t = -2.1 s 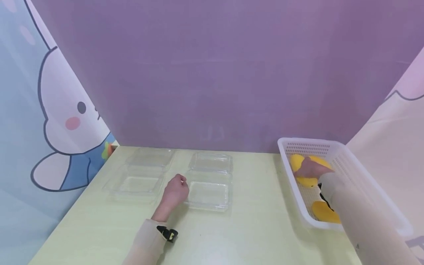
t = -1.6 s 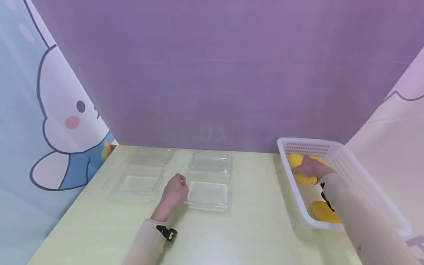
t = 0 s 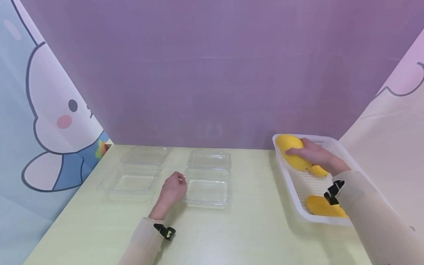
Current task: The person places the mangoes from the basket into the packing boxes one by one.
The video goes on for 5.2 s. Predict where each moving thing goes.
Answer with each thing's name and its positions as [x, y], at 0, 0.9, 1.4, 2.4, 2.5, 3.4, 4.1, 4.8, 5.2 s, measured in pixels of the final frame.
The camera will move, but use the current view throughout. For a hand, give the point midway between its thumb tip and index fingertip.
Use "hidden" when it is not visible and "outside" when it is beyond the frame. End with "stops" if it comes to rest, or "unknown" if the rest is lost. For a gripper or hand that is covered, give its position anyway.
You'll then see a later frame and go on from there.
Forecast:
yellow mango: [293, 152] [276, 148] [268, 148] [252, 162] [251, 163] [229, 173] [216, 175] [210, 181] [207, 183]
right hand: [289, 148] [272, 143] [263, 145] [250, 158] [249, 160] [227, 170] [212, 172] [208, 178] [205, 182]

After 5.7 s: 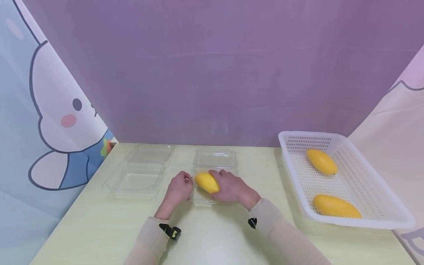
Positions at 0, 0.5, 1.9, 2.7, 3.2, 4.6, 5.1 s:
right hand: [208, 184] [205, 183] [229, 160] [234, 161] [233, 163] [237, 152] [238, 149]

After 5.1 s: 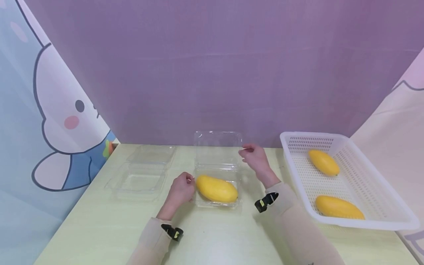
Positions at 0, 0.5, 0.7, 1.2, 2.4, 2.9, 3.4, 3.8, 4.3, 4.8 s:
clear plastic clamshell box: [218, 175] [217, 176] [217, 176] [217, 177] [217, 183] [218, 185] stops
right hand: [240, 149] [242, 146] [242, 143] [244, 142] [244, 158] [245, 166] [243, 175] [242, 179] stops

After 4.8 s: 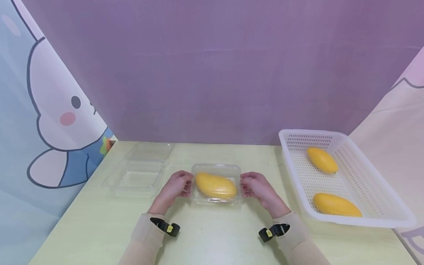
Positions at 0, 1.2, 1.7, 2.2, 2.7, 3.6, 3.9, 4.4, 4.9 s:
yellow mango: [216, 186] [216, 186] [216, 186] [216, 186] [216, 187] [220, 181] [222, 179] stops
clear plastic clamshell box: [216, 185] [217, 185] [216, 185] [217, 185] [217, 185] [221, 179] [222, 178] stops
left hand: [191, 177] [191, 177] [191, 177] [191, 177] [191, 177] [194, 179] [195, 180] [198, 182] [199, 183]
right hand: [239, 179] [240, 185] [241, 193] [239, 195] [238, 195] [242, 191] [243, 188] [245, 185] [247, 186]

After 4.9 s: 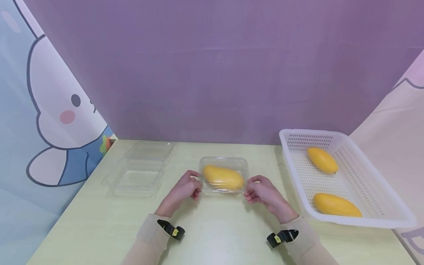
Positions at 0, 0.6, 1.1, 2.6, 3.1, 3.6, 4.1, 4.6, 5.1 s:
yellow mango: [223, 178] [223, 178] [223, 178] [230, 174] [232, 172] [234, 171] [235, 168] [239, 166] [242, 162]
clear plastic clamshell box: [224, 176] [224, 176] [224, 176] [231, 173] [234, 172] [236, 170] [238, 168] [240, 166] [245, 162]
left hand: [199, 182] [199, 182] [200, 182] [201, 176] [195, 176] [181, 172] [162, 165] [136, 160] [123, 159]
right hand: [246, 185] [246, 184] [247, 177] [223, 177] [226, 176] [228, 175] [230, 172] [235, 169] [238, 164]

